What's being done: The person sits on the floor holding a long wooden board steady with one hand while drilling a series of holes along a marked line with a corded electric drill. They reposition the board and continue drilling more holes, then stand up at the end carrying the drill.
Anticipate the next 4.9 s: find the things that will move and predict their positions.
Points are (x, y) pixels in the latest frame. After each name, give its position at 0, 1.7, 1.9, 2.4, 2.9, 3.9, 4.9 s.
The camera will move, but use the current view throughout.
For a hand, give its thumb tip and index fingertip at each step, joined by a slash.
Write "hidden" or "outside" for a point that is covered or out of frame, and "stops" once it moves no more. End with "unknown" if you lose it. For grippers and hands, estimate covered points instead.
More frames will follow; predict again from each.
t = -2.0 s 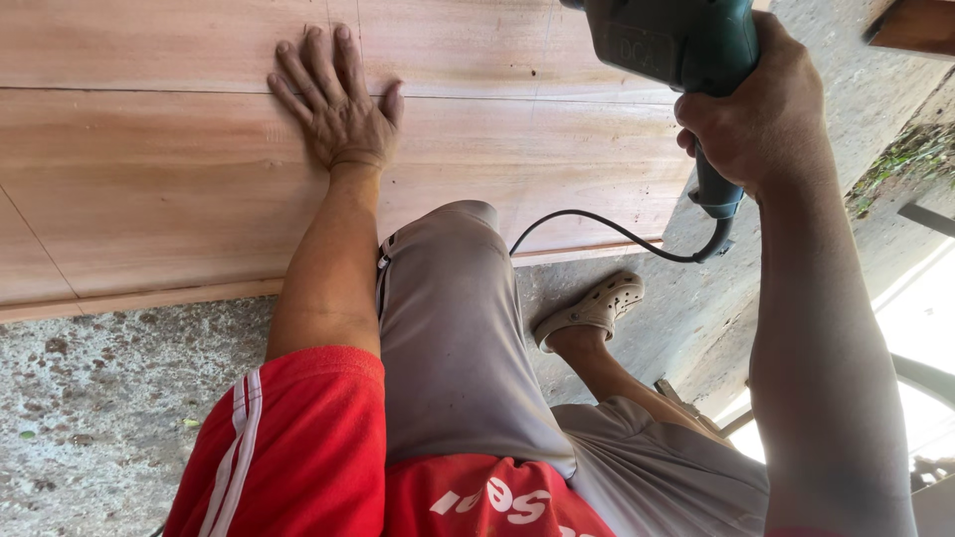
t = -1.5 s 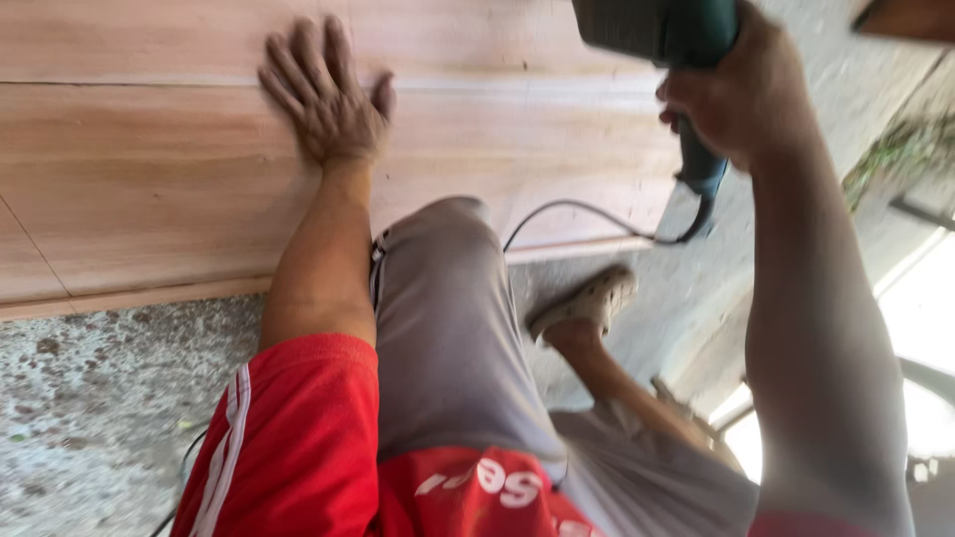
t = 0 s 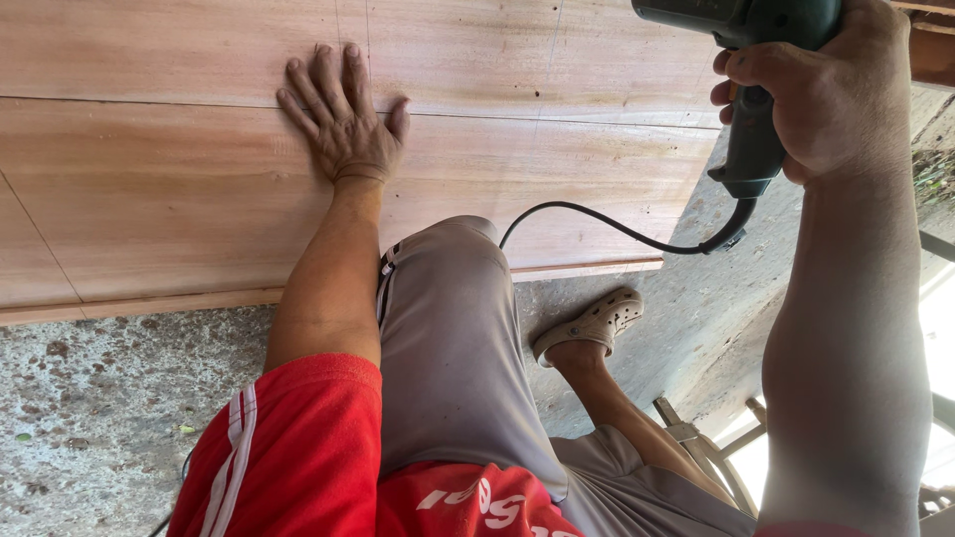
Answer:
green corded electric drill: (754, 21) (766, 96) (757, 97) outside (896, 282) (614, 230) (621, 224)
left hand: (403, 98)/(350, 46) (404, 101)/(347, 48) (404, 101)/(345, 50) (406, 97)/(349, 45) (395, 91)/(334, 41) (398, 86)/(334, 28) (402, 88)/(339, 38)
right hand: (742, 66)/(751, 9) (724, 17)/(735, 28) (711, 14)/(723, 30) (708, 0)/outside (833, 200)/(848, 164) (604, 298)/(631, 253) (615, 293)/(638, 249)

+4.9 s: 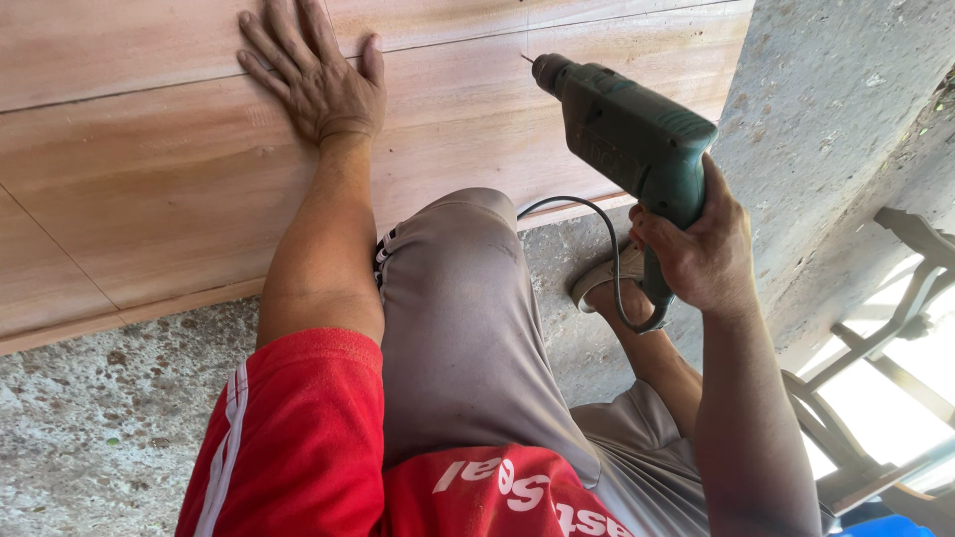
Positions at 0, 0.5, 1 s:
green corded electric drill: (639, 137) (638, 117) (629, 110)
right hand: (642, 217)/(664, 164) (658, 198)/(678, 131) (663, 185)/(688, 105)

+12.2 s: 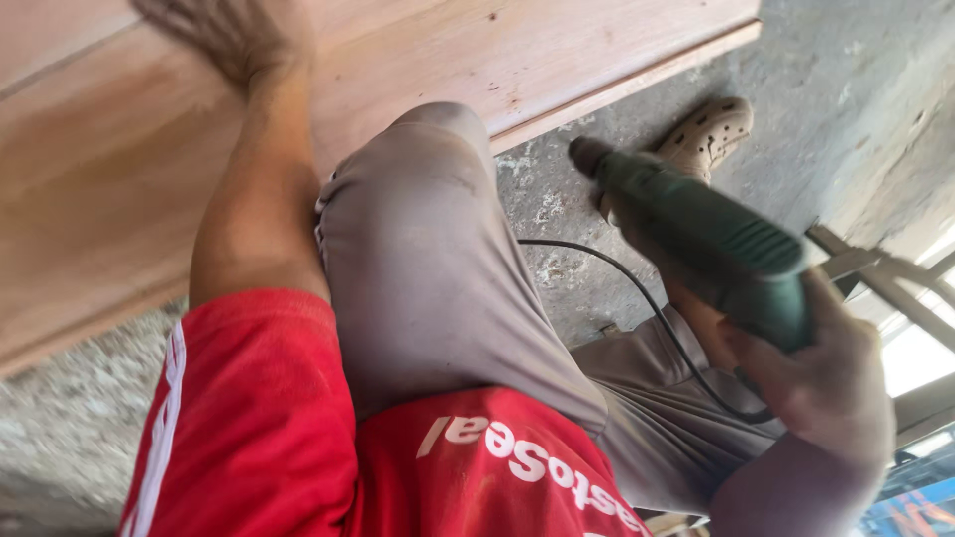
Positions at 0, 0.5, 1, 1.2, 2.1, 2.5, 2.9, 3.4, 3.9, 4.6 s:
green corded electric drill: (704, 242) (803, 276) (726, 236) (663, 186) (416, 166) outside outside (603, 86) (702, 198) (450, 128)
right hand: (708, 311)/(746, 241) (771, 380)/(804, 324) (708, 328)/(753, 261) (662, 270)/(694, 170) (434, 202)/(362, 125) outside outside (662, 211)/(684, 41) (682, 292)/(670, 270) (460, 214)/(476, 101)

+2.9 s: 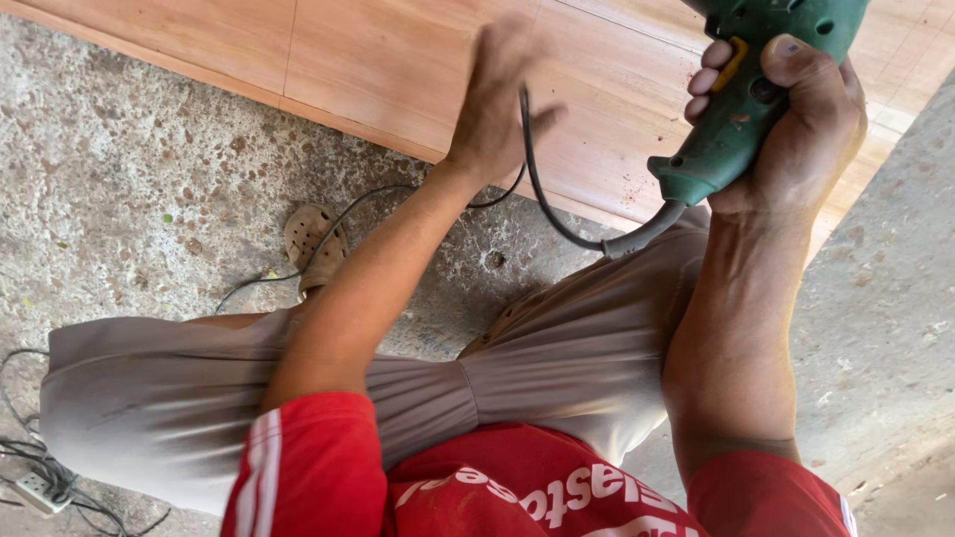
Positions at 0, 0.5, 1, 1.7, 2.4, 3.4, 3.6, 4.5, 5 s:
green corded electric drill: (768, 37) (726, 82) (704, 263) (617, 95) (605, 104) (598, 112) (602, 109) (591, 62) (593, 63)
left hand: (561, 122)/(527, 92) (533, 206)/(570, 200) (713, 210)/(742, 220) (447, 26)/outside (442, 32)/outside (441, 31)/outside (442, 29)/outside (435, 67)/(448, 19) (234, 422)/(306, 410)
right hand: (788, 58)/(760, 19) (714, 162)/(767, 94) (652, 329)/(649, 317) (585, 137)/(638, 95) (572, 147)/(618, 119) (568, 155)/(611, 126) (573, 153)/(616, 125) (600, 87)/(594, 76) (597, 91)/(609, 66)

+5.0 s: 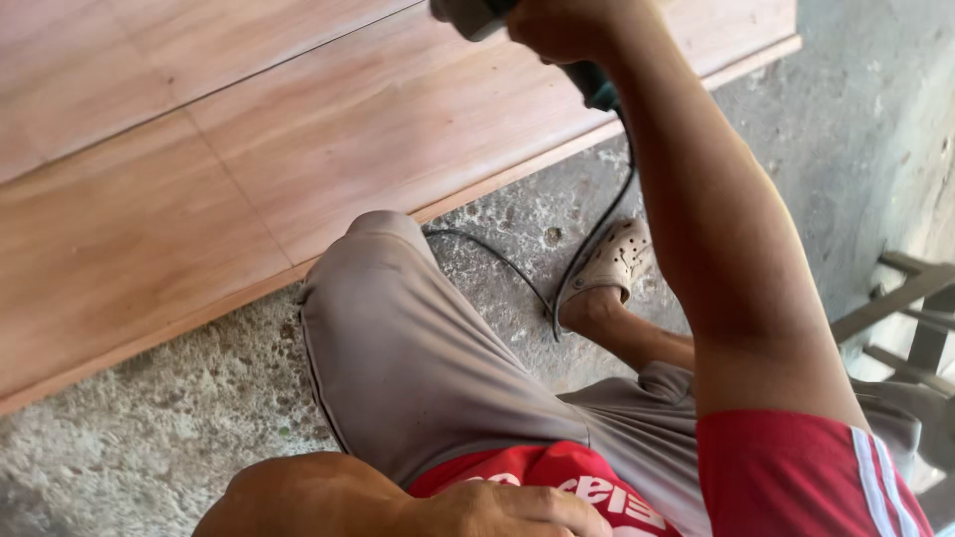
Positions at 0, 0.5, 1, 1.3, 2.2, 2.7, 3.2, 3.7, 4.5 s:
green corded electric drill: (500, 18) outside outside outside outside (595, 98) (569, 131) (566, 133) (559, 132)
left hand: outside/(631, 522) (384, 344)/(397, 319) (362, 170)/(273, 95) (369, 168)/(280, 89) (366, 164)/(275, 88) (368, 164)/(278, 89) (368, 162)/(286, 95) (367, 162)/(285, 99) (368, 162)/(289, 112)
right hand: (525, 38)/(514, 7) (525, 20)/(531, 2) (546, 16)/outside (545, 14)/outside (548, 39)/outside (612, 161)/(624, 96) (582, 191)/(591, 141) (580, 193)/(589, 141) (573, 193)/(584, 145)

